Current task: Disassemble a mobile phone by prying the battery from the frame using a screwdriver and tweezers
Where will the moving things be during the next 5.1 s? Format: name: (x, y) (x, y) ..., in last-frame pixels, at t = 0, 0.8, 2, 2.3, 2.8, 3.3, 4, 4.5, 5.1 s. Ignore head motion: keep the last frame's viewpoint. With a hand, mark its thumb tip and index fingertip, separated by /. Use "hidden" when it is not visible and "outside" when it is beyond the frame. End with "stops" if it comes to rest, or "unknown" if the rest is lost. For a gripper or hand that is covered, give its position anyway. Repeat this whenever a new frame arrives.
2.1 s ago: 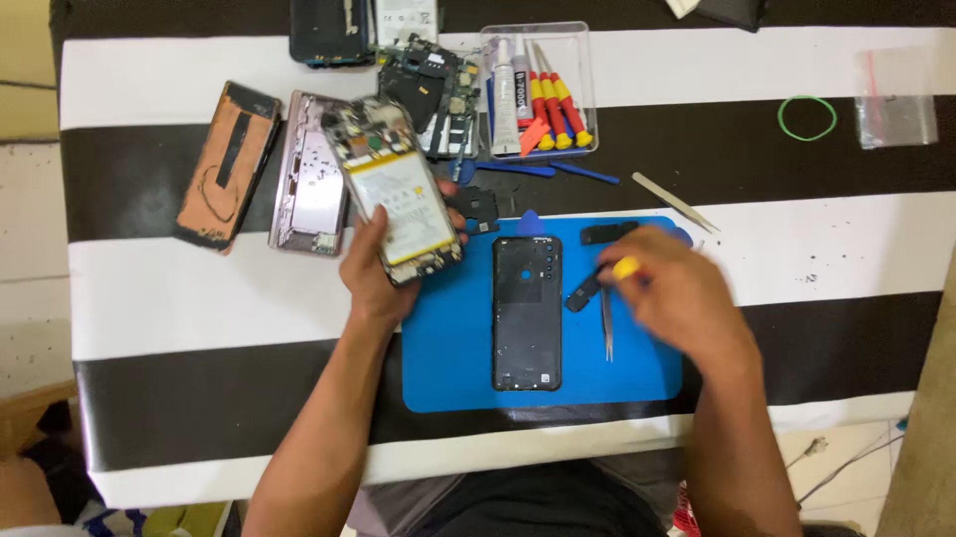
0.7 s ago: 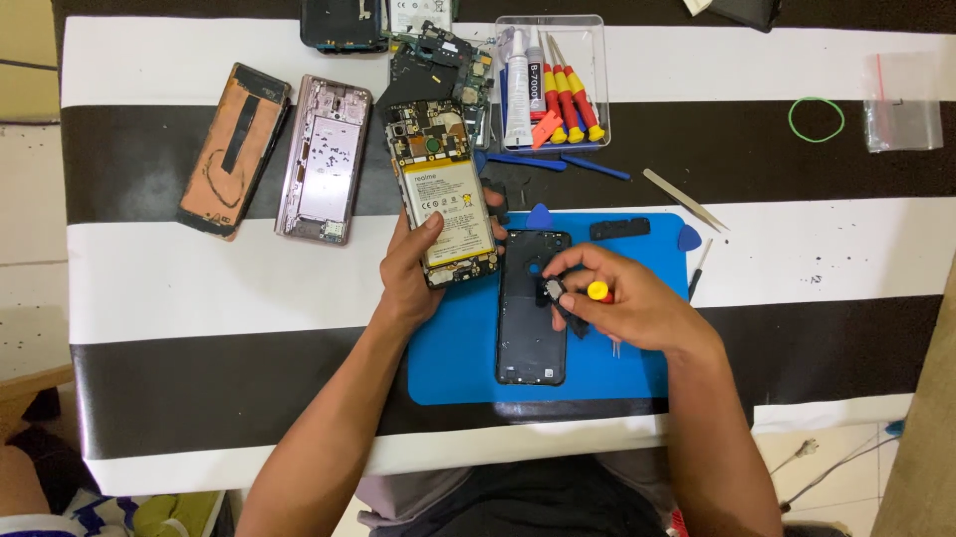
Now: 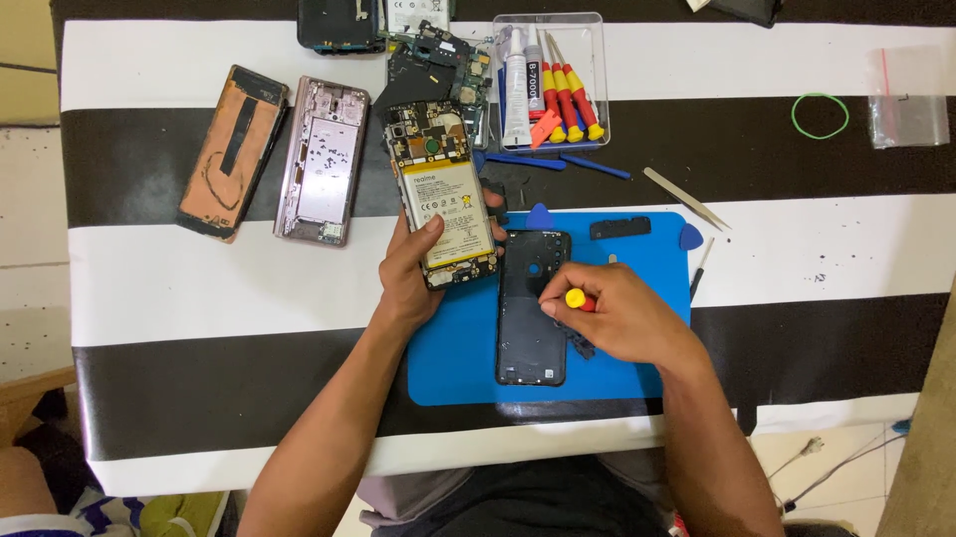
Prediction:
opened phone with yellow-edged battery: (441, 195) (441, 195) (465, 211) (459, 208) (467, 215) (475, 213) (469, 217) (482, 220) (481, 220)
red and yellow screwdriver: (581, 300) (590, 293) (528, 299) (518, 327) (536, 314) (586, 288) (528, 324) (536, 302) (531, 319)
small black speaker cover: (580, 342) (555, 298) (512, 284) (500, 280) (478, 293) (533, 253) (488, 286) (492, 280) (488, 298)
left hand: (440, 220)/(460, 182) (441, 219)/(461, 181) (472, 238)/(486, 193) (457, 228)/(479, 190) (457, 222)/(483, 190) (509, 258)/(493, 189) (466, 226)/(489, 193) (468, 216)/(487, 189) (483, 235)/(494, 193)
right hand: (545, 305)/(539, 305) (556, 296)/(534, 280) (514, 276)/(513, 267) (521, 288)/(485, 286) (509, 288)/(495, 297) (550, 261)/(543, 239) (506, 291)/(495, 287) (519, 283)/(503, 280) (510, 304)/(494, 301)

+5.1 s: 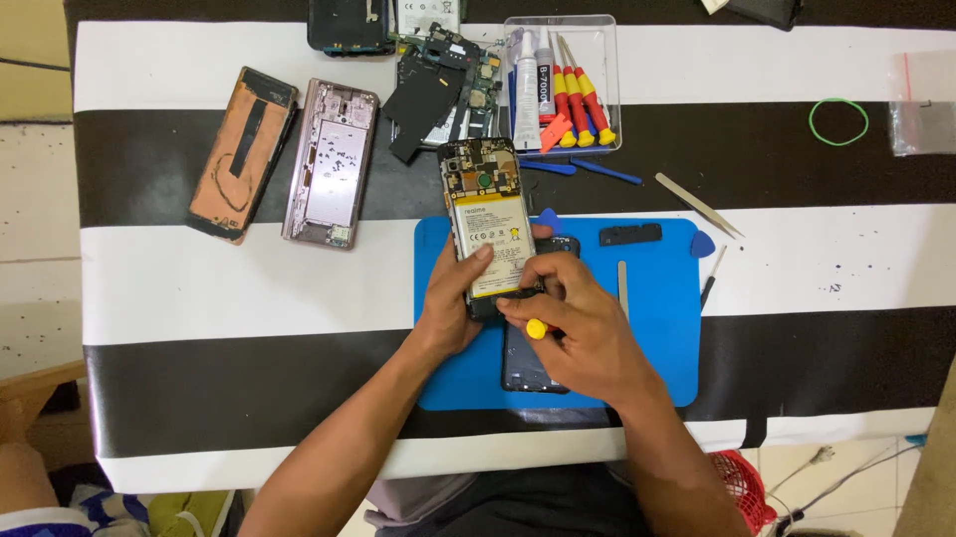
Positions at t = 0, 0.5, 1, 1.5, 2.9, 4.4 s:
opened phone with yellow-edged battery: (488, 227) (470, 220) (469, 166) (478, 188) (475, 188) (487, 208)
red and yellow screwdriver: (538, 328) (610, 301) (616, 252) (617, 272) (617, 267) (631, 244)
small black speaker cover: (494, 306) (488, 299) (551, 247) (554, 264) stops
left hand: (491, 242)/(502, 199) (494, 257)/(491, 198) (534, 254)/(492, 134) (524, 290)/(504, 204) (550, 269)/(524, 198) (537, 263)/(533, 191)
right hand: (517, 312)/(500, 310) (573, 277)/(568, 258) (559, 241)/(551, 257) (563, 251)/(551, 268) (568, 242)/(546, 259) (580, 228)/(575, 263)

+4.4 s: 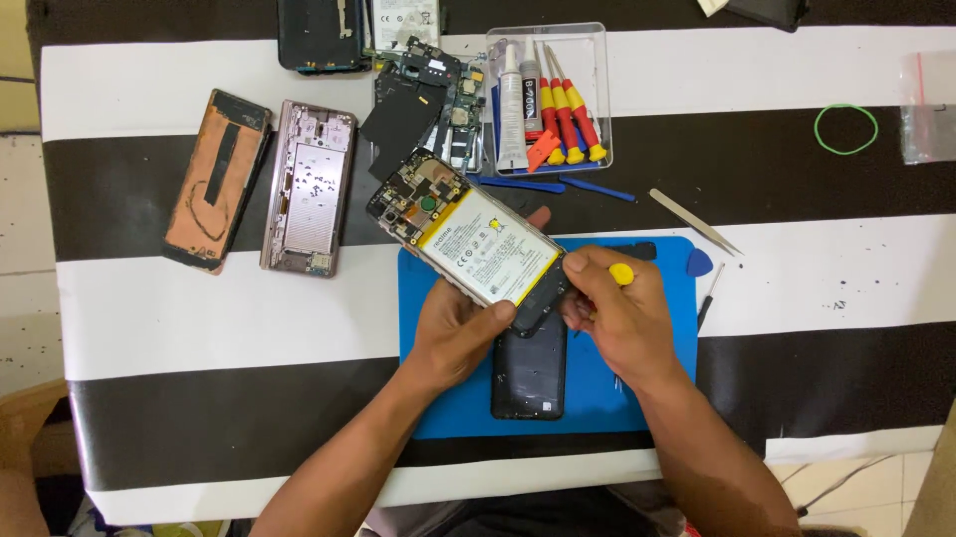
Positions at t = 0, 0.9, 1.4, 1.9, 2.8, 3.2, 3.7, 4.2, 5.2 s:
opened phone with yellow-edged battery: (468, 240) (464, 230) (467, 228) (461, 224) (453, 231) (453, 214) (470, 230) (478, 211) (473, 213)
red and yellow screwdriver: (620, 274) (615, 288) (618, 283) (596, 298) (597, 299) (578, 302) (581, 313) (651, 297) (614, 374)
small black speaker cover: (542, 297) (533, 298) (538, 295) (536, 294) (535, 295) (521, 291) (491, 316) (485, 298) (486, 295)
left hand: (518, 303)/(514, 223) (512, 314)/(487, 229) (512, 316)/(488, 234) (524, 306)/(495, 228) (531, 300)/(508, 232) (520, 297)/(491, 225) (463, 267)/(496, 211) (469, 226)/(490, 193) (458, 224)/(485, 195)
right hand: (567, 257)/(562, 294) (562, 261)/(548, 302) (575, 260)/(552, 300) (548, 264)/(548, 310) (543, 263)/(542, 311) (532, 275)/(541, 317) (531, 297)/(555, 343) (618, 311)/(701, 232) (585, 371)/(659, 369)

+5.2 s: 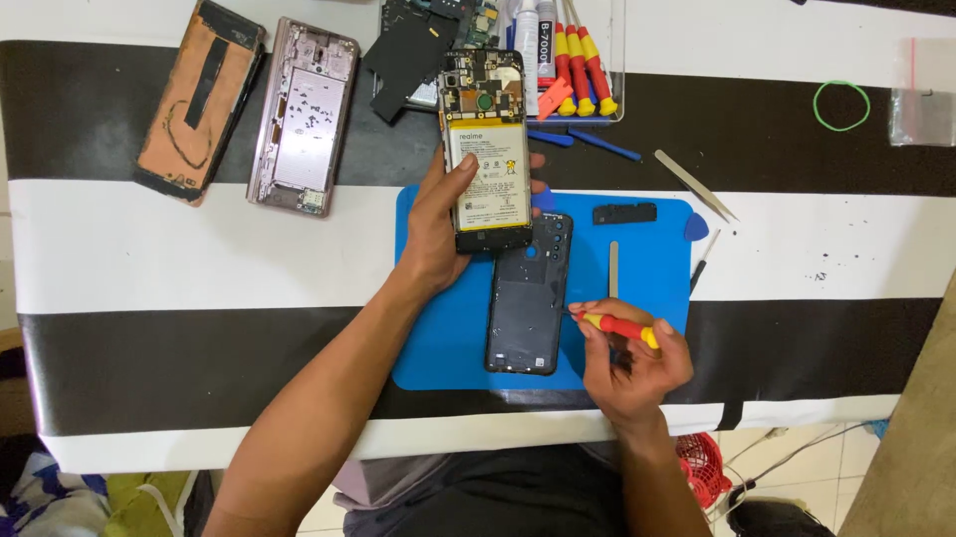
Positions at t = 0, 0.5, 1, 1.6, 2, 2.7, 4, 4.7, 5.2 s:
opened phone with yellow-edged battery: (485, 151) (488, 151) (475, 151) (473, 146) (467, 146) (467, 147) (475, 158) stops
red and yellow screwdriver: (615, 325) (623, 322) (652, 238) (656, 228) (654, 230) (651, 231) (644, 232) (638, 228) (626, 222)
small black speaker cover: (493, 239) (494, 239) (491, 244) (542, 231) stops
left hand: (472, 158)/(496, 136) (473, 159)/(498, 136) (444, 164)/(478, 127) (541, 237)/(505, 139) (540, 244)/(501, 151) (545, 237)/(505, 149) (542, 242)/(502, 156) stops
right hand: (584, 324)/(663, 318) (591, 324)/(676, 314) (616, 241)/(744, 204) (636, 228)/(745, 206) (630, 227)/(743, 208) (625, 228)/(746, 211) (622, 229)/(725, 212) (621, 228)/(707, 205) (612, 224)/(689, 198)

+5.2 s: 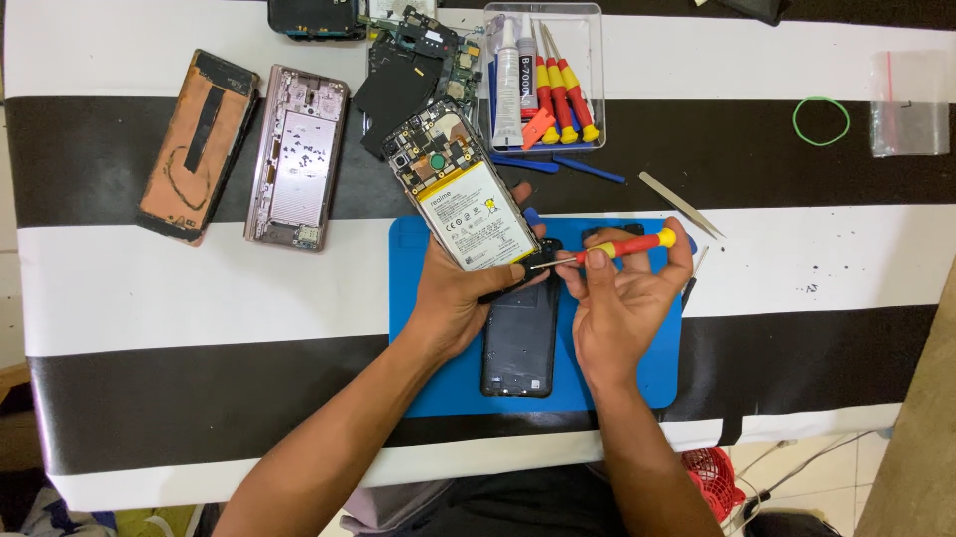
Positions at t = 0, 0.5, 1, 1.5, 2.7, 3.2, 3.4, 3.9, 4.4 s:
red and yellow screwdriver: (614, 248) (611, 247) (614, 248) (621, 253) (625, 253) (624, 272) (632, 285) (630, 290) (633, 281)
left hand: (532, 275)/(493, 195) (538, 277)/(504, 200) (537, 272)/(503, 199) (533, 272)/(499, 199) (535, 271)/(497, 194) (536, 274)/(485, 212) (537, 275)/(481, 210) stops
right hand: (599, 251)/(674, 222) (600, 248)/(664, 218) (599, 250)/(669, 222) (606, 251)/(686, 228) (611, 251)/(694, 230) (600, 267)/(708, 260) (600, 276)/(721, 282) (602, 280)/(723, 287) (599, 272)/(722, 275)

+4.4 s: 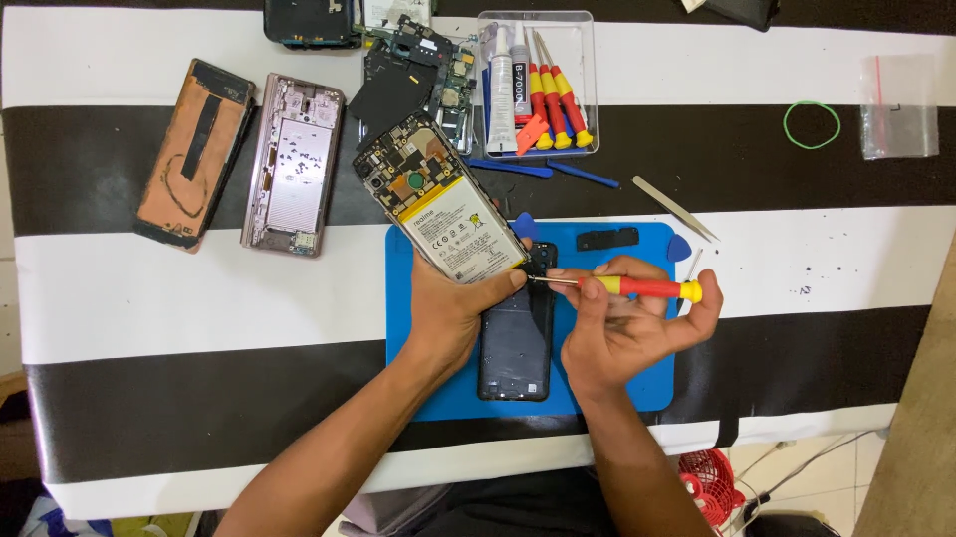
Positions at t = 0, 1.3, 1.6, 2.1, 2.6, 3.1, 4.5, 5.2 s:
opened phone with yellow-edged battery: (442, 201) (439, 203) (444, 203) (444, 209) (425, 193) (440, 200) (457, 209) (461, 211)
red and yellow screwdriver: (626, 285) (604, 257) (607, 256) (595, 262) (612, 275) (606, 284) (619, 279) (621, 278)
small black speaker cover: (532, 270) (521, 270) (521, 272) (507, 279) (498, 273) (510, 278) stops
left hand: (528, 277)/(471, 211) (524, 273)/(457, 211) (523, 278)/(457, 207) (523, 289)/(440, 207) (505, 282)/(420, 193) (518, 292)/(439, 199) (504, 293)/(445, 201) (506, 290)/(445, 198)
right hand: (593, 277)/(714, 278) (584, 254)/(663, 231) (585, 255)/(667, 228) (569, 262)/(660, 230) (587, 274)/(690, 246) (574, 281)/(694, 266) (592, 278)/(701, 255) (598, 277)/(702, 254)

